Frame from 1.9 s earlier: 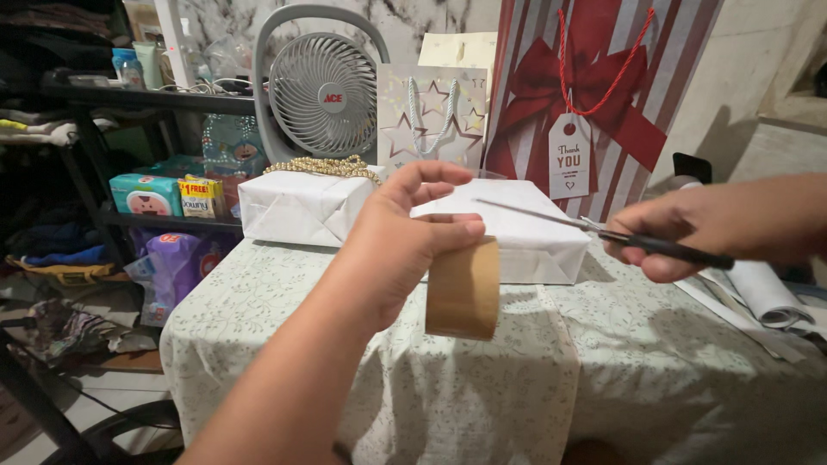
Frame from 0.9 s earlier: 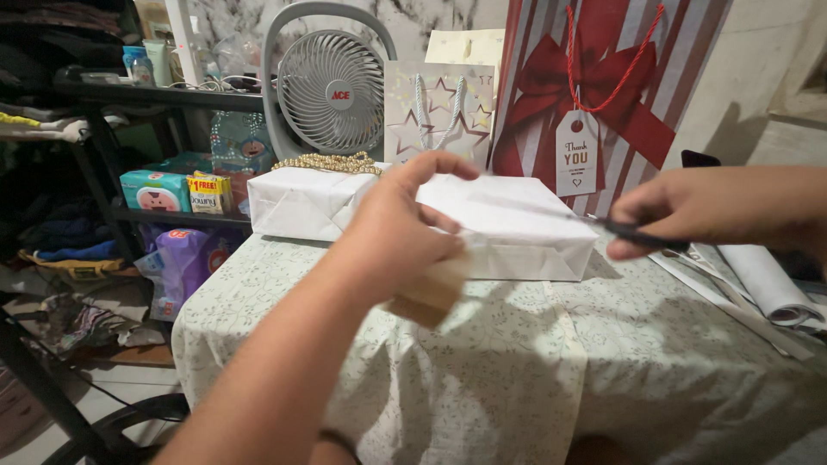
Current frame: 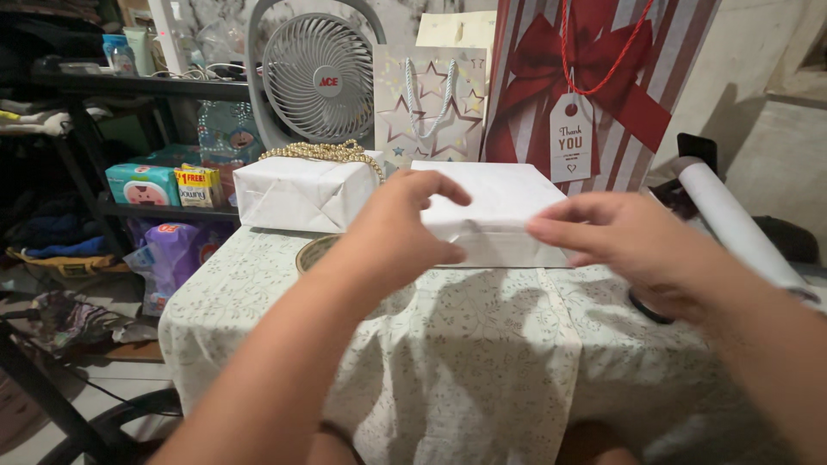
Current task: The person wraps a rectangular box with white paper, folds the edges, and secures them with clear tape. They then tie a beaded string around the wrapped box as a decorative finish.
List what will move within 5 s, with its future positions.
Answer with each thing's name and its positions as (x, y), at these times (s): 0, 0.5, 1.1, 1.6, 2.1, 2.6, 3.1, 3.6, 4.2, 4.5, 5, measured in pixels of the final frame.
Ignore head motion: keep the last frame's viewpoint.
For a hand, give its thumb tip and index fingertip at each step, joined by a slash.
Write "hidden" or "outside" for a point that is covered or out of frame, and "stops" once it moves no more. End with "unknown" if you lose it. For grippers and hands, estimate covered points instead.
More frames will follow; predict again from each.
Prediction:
piece of clear tape: (488, 222) (530, 233) (565, 217) hidden hidden hidden hidden hidden hidden hidden hidden
left hand: (461, 263)/(463, 205) (509, 267)/(471, 199) (538, 248)/(556, 212) (541, 248)/(552, 212) (540, 248)/(551, 216) (539, 249)/(550, 217) (537, 247)/(550, 213) (565, 256)/(547, 213) (554, 255)/(548, 214) (542, 244)/(549, 209) (385, 253)/(407, 237)
right hand: (543, 232)/(542, 237) (577, 239)/(577, 245) (579, 257)/(574, 237) (571, 256)/(577, 240) (571, 255)/(574, 244) (575, 255)/(579, 244) (569, 246)/(579, 235) (573, 234)/(571, 215) (578, 227)/(576, 218) (579, 230)/(578, 216) (653, 309)/(684, 302)

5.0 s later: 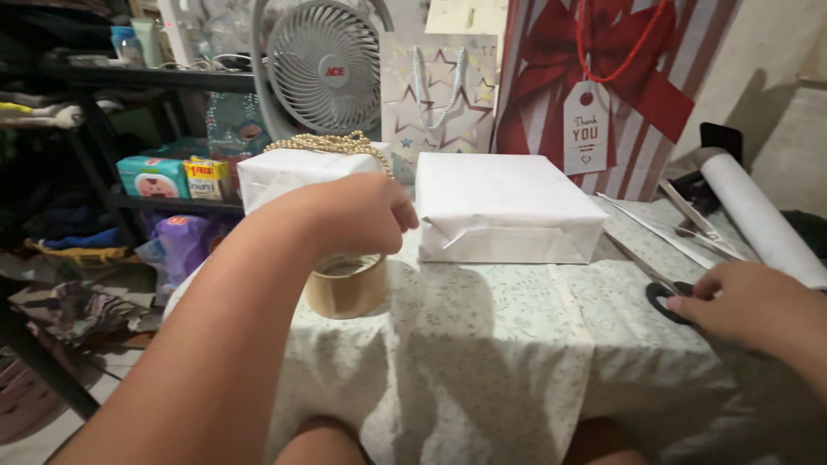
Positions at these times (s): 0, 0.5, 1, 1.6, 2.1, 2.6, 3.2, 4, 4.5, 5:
brown tape roll: (346, 284) (349, 283) (434, 241) (468, 236) (468, 244) (463, 256) (446, 275) (271, 266) stops
black-handled scissors: (659, 280) (668, 273) (506, 212) (534, 178) (646, 203) (606, 179) (607, 193) (648, 285) stops
piece of clear tape: hidden hidden hidden hidden hidden (496, 132) (475, 154) (398, 210) (436, 210) (467, 226)
left hand: (390, 243)/(413, 227) (405, 247)/(403, 238) (425, 149)/(425, 150) (472, 123)/(467, 119) (485, 168)/(467, 103) (495, 183)/(483, 116) (490, 210)/(478, 143) (397, 237)/(392, 200) (444, 240)/(423, 191) (454, 256)/(449, 203)
right hand: (669, 304)/(702, 297) (677, 295)/(712, 296) (481, 214)/(473, 233) (523, 198)/(510, 219) (657, 245)/(667, 235) (639, 220)/(647, 212) (631, 226)/(657, 222) (595, 227)/(616, 223) (460, 201)/(459, 208) (498, 222)/(497, 218)

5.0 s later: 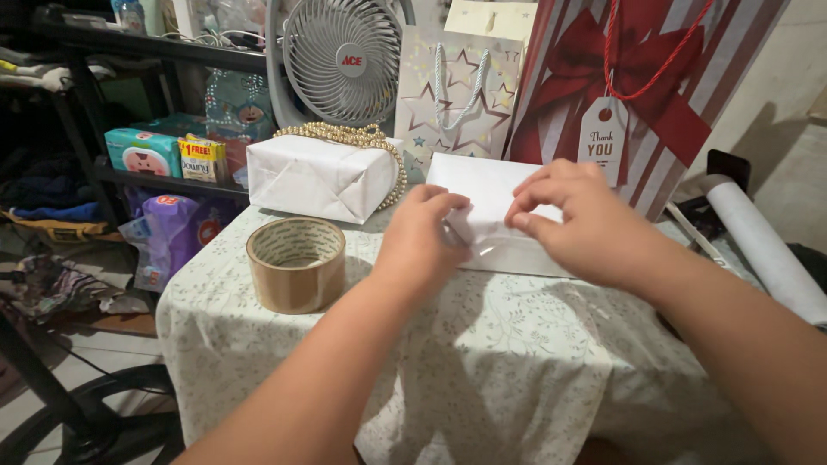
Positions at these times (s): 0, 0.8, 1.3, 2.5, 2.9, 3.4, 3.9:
piece of clear tape: (483, 227) (463, 220) hidden hidden hidden hidden hidden
left hand: (466, 257)/(465, 203) (456, 254)/(465, 200) (456, 253)/(465, 200) (449, 248)/(465, 201) (473, 246)/(462, 201) (467, 247)/(461, 206) (462, 243)/(463, 201)
right hand: (517, 227)/(516, 222) (477, 250)/(488, 237) (474, 249)/(487, 237) (478, 225)/(493, 218) (468, 230)/(491, 216) (470, 229)/(496, 215) (484, 227)/(492, 209)

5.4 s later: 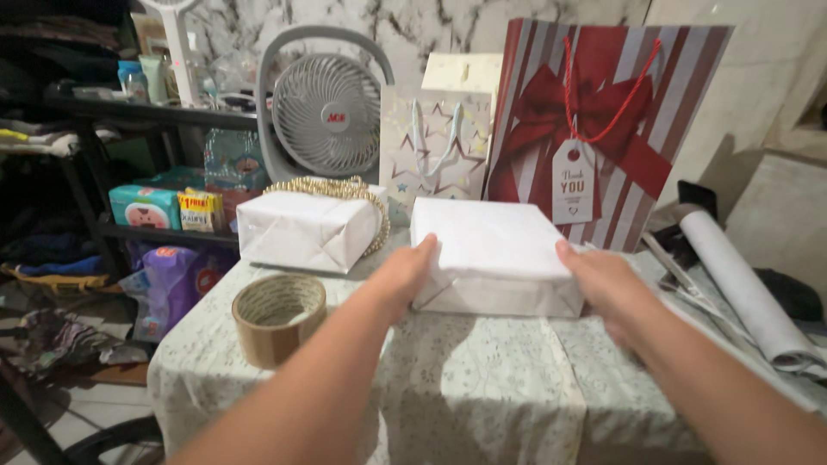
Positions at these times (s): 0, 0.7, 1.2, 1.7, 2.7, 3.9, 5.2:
square white wrapped box: (494, 256) (490, 200) (538, 177) (550, 238) (528, 261) (511, 200) (538, 238)
left hand: (431, 236)/(432, 256) (448, 245)/(433, 222) (480, 266)/(449, 174) (459, 272)/(500, 206) (445, 236)/(456, 250) (458, 225)/(502, 158) (454, 261)/(434, 206)
right hand: (562, 244)/(562, 264) (572, 246)/(569, 215) (672, 144)/(585, 206) (626, 188)/(595, 198) (612, 232)/(567, 238) (661, 195)/(597, 220) (615, 263)/(584, 205)

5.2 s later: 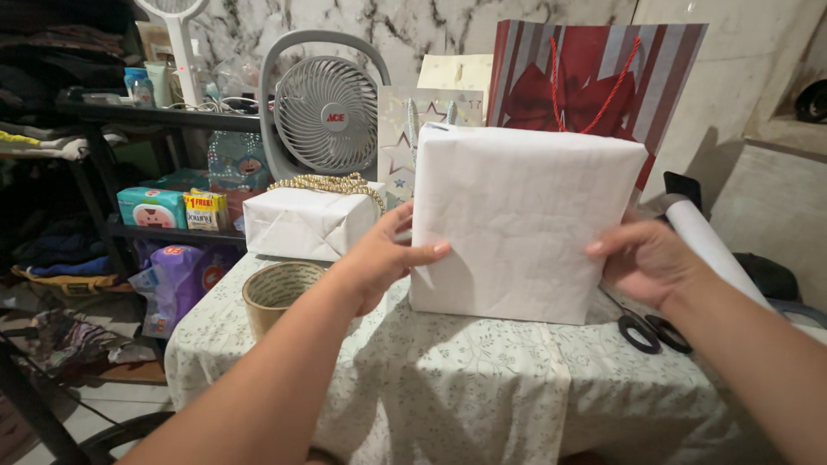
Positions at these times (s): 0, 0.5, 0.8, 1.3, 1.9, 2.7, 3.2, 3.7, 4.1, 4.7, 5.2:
square white wrapped box: (519, 223) (520, 223) (517, 216) (502, 259) (502, 270) (477, 209) stops
left hand: (446, 249)/(427, 200) (449, 260)/(421, 204) (449, 251)/(429, 199) (442, 231)/(437, 266) (442, 247)/(403, 262) (592, 230)/(570, 210) (549, 242)/(532, 219) (557, 251)/(543, 225) (559, 253)/(544, 228) (563, 248)/(545, 223) unknown
right hand: (596, 249)/(567, 196) (573, 272)/(567, 220) (572, 266)/(566, 231) (568, 242)/(552, 269) (559, 247)/(561, 277) (798, 65)/(812, 69) outside outside outside outside outside

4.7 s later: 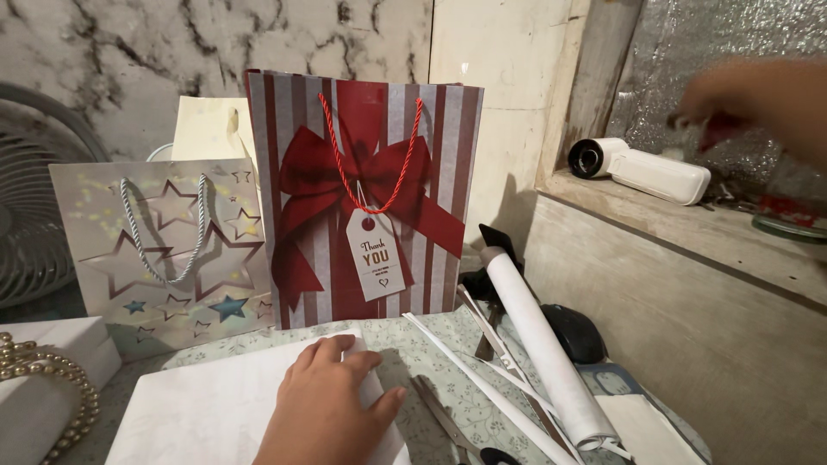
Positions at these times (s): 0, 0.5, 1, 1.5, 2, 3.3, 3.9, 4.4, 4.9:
string with brown beads: (708, 161) (694, 95) (696, 29) outside (464, 10) (231, 444) (267, 383) (244, 357) (236, 365)
right hand: (693, 90)/(700, 98) outside outside/(684, 7) outside outside (290, 330)/(300, 328) (324, 329)/(327, 328) (347, 360)/(351, 329) (355, 329)/(361, 335)

